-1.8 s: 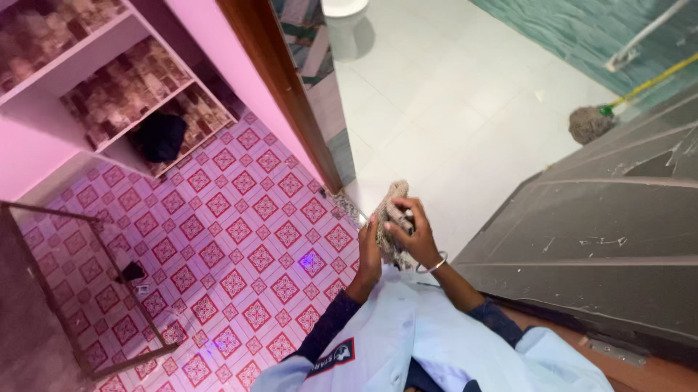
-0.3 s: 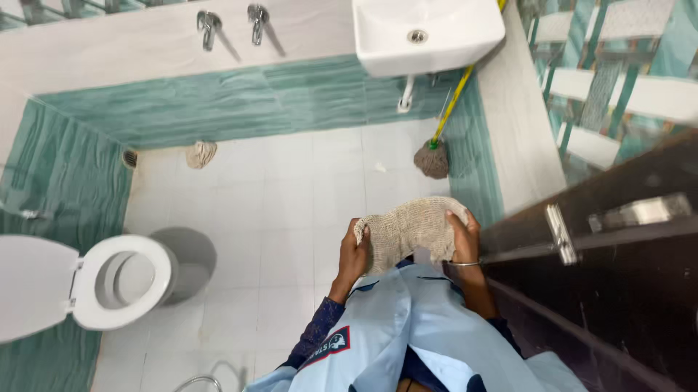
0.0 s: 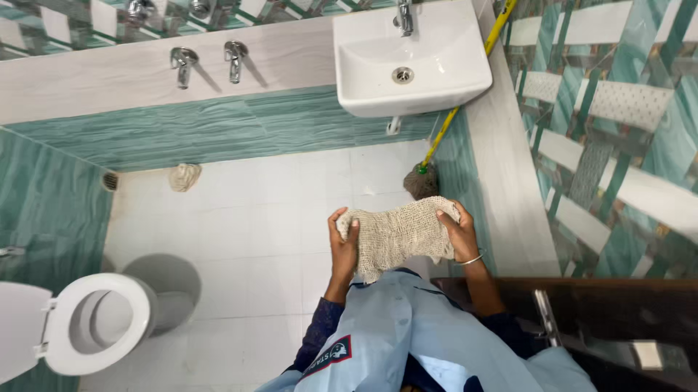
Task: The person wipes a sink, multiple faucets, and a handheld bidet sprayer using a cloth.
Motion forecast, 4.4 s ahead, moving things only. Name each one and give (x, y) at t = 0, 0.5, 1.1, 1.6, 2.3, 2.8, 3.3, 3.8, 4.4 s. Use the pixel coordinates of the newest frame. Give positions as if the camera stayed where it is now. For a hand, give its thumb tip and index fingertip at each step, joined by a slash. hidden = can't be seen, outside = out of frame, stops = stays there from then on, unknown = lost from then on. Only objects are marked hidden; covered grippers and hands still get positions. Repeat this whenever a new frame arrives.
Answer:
beige knitted cloth: (399, 234) (403, 127) outside outside outside outside (405, 23) (408, 17) (406, 39)
left hand: (356, 221)/(346, 208) (368, 129)/(370, 114) outside outside outside outside (399, 0)/(393, 24) outside (405, 40)/(398, 31)
right hand: (438, 212)/(438, 202) (439, 129)/(452, 105) outside (405, 0)/outside outside outside outside/(414, 13) (417, 9)/(417, 21) (412, 36)/(417, 29)

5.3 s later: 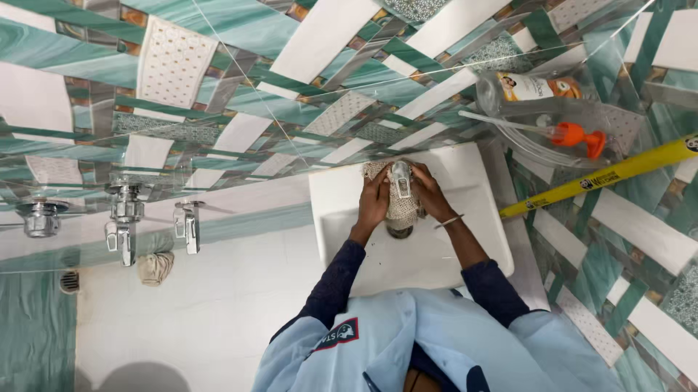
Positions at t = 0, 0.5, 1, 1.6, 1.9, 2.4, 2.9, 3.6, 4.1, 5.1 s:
beige knitted cloth: (399, 205) (402, 221) (412, 247) (401, 216) (405, 218) (406, 188) (407, 191) (405, 231) (399, 202) (408, 234)
left hand: (386, 183)/(391, 163) (386, 192)/(386, 180) (403, 226)/(403, 224) (388, 188)/(389, 189) (397, 229)/(402, 223) (400, 158)/(396, 158) (411, 177)/(401, 150) (399, 214)/(397, 204) (383, 190)/(392, 161) (394, 224)/(393, 211)
right hand: (411, 183)/(405, 165) (405, 200)/(397, 194) (417, 226)/(408, 222) (411, 188)/(407, 183) (425, 211)/(424, 196) (404, 177)/(401, 165) (403, 195)/(401, 182) (412, 211)/(407, 207) (414, 185)/(408, 165) (410, 217)/(408, 215)

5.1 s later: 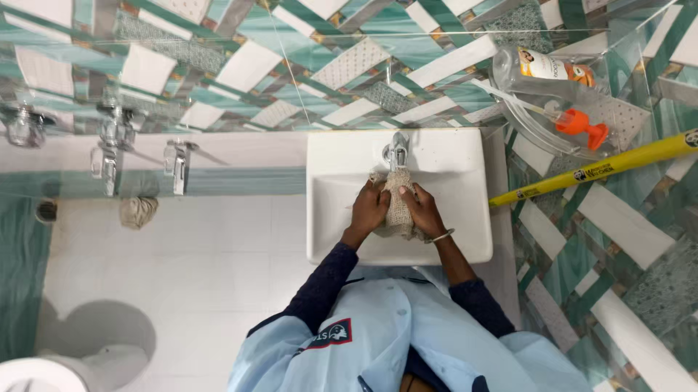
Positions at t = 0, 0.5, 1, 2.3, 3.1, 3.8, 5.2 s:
beige knitted cloth: (397, 207) (368, 248) (242, 269) (337, 176) (334, 181) (329, 184) (332, 198)
left hand: (385, 194)/(386, 182) (354, 245)/(352, 230) (234, 272)/(236, 261) (324, 158)/(321, 153) (324, 154)/(321, 146) (323, 164)/(321, 156) (327, 176)/(329, 171)
right hand: (402, 190)/(400, 188) (378, 239)/(380, 231) (242, 269)/(245, 257) (341, 157)/(341, 165) (340, 162)/(346, 168) (336, 167)/(346, 160) (340, 169)/(340, 166)

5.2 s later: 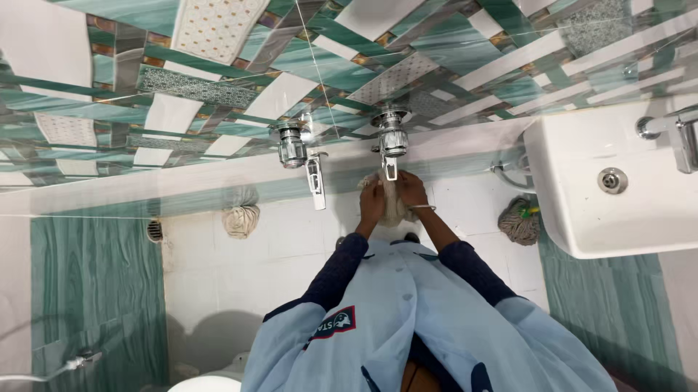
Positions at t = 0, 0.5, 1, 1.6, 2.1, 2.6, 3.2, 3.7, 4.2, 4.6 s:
beige knitted cloth: (390, 203) (390, 195) (392, 204) (393, 174) (388, 179) (393, 191) (394, 191) (404, 175) (372, 145) (398, 124)
left hand: (383, 181)/(384, 175) (381, 173)/(379, 165) (381, 193)/(373, 174) (392, 159)/(380, 144) (375, 161)/(372, 150) (394, 159)/(389, 149) (396, 187)/(390, 166) (396, 190)/(380, 172) (413, 147)/(416, 123) (392, 140)/(388, 119)
right hand: (396, 172)/(393, 168) (392, 166)/(387, 171) (406, 195)/(416, 185) (398, 142)/(383, 147) (384, 156)/(390, 153) (395, 151)/(382, 154) (390, 181)/(387, 171) (428, 171)/(437, 153) (410, 133)/(389, 126) (404, 129)/(402, 123)

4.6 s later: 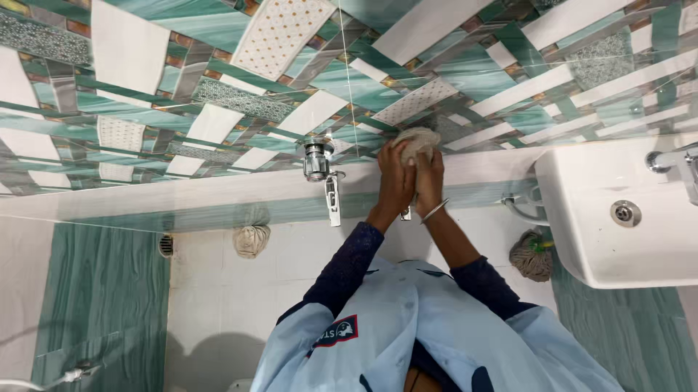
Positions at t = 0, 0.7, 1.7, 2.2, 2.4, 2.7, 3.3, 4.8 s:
beige knitted cloth: (417, 146) (431, 154) (405, 154) (406, 158) (435, 162) (411, 159) (313, 178) (324, 160)
left hand: (411, 159)/(408, 140) (377, 173)/(403, 164) (453, 178)/(437, 144) (377, 157)/(395, 146) (375, 160)/(403, 154) (389, 166)/(401, 157) (343, 195)/(305, 181) (287, 179)/(303, 162)
right hand: (421, 152)/(419, 146) (379, 180)/(380, 171) (437, 166)/(419, 153) (393, 173)/(397, 151) (389, 173)/(392, 170) (396, 177)/(408, 154) (338, 188)/(350, 163) (292, 187)/(289, 176)

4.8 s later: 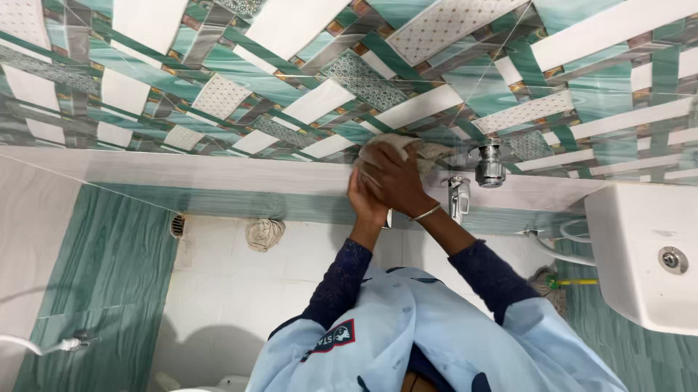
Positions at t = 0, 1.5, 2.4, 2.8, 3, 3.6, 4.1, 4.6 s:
beige knitted cloth: (399, 156) (405, 148) (386, 199) (382, 191) (388, 206) (389, 203) (384, 234) (386, 221)
left hand: (355, 170)/(372, 156) (349, 164)/(378, 154) (382, 205)/(377, 190) (384, 202)/(379, 186) (384, 183)/(380, 177) (389, 195)/(381, 177) (378, 245)/(374, 224) (378, 206)/(375, 188)
right hand: (366, 177)/(366, 166) (367, 173)/(361, 166) (383, 209)/(388, 189) (383, 206)/(386, 184) (387, 188)/(389, 181) (394, 192)/(395, 177) (384, 237)/(387, 218) (388, 201)/(393, 191)

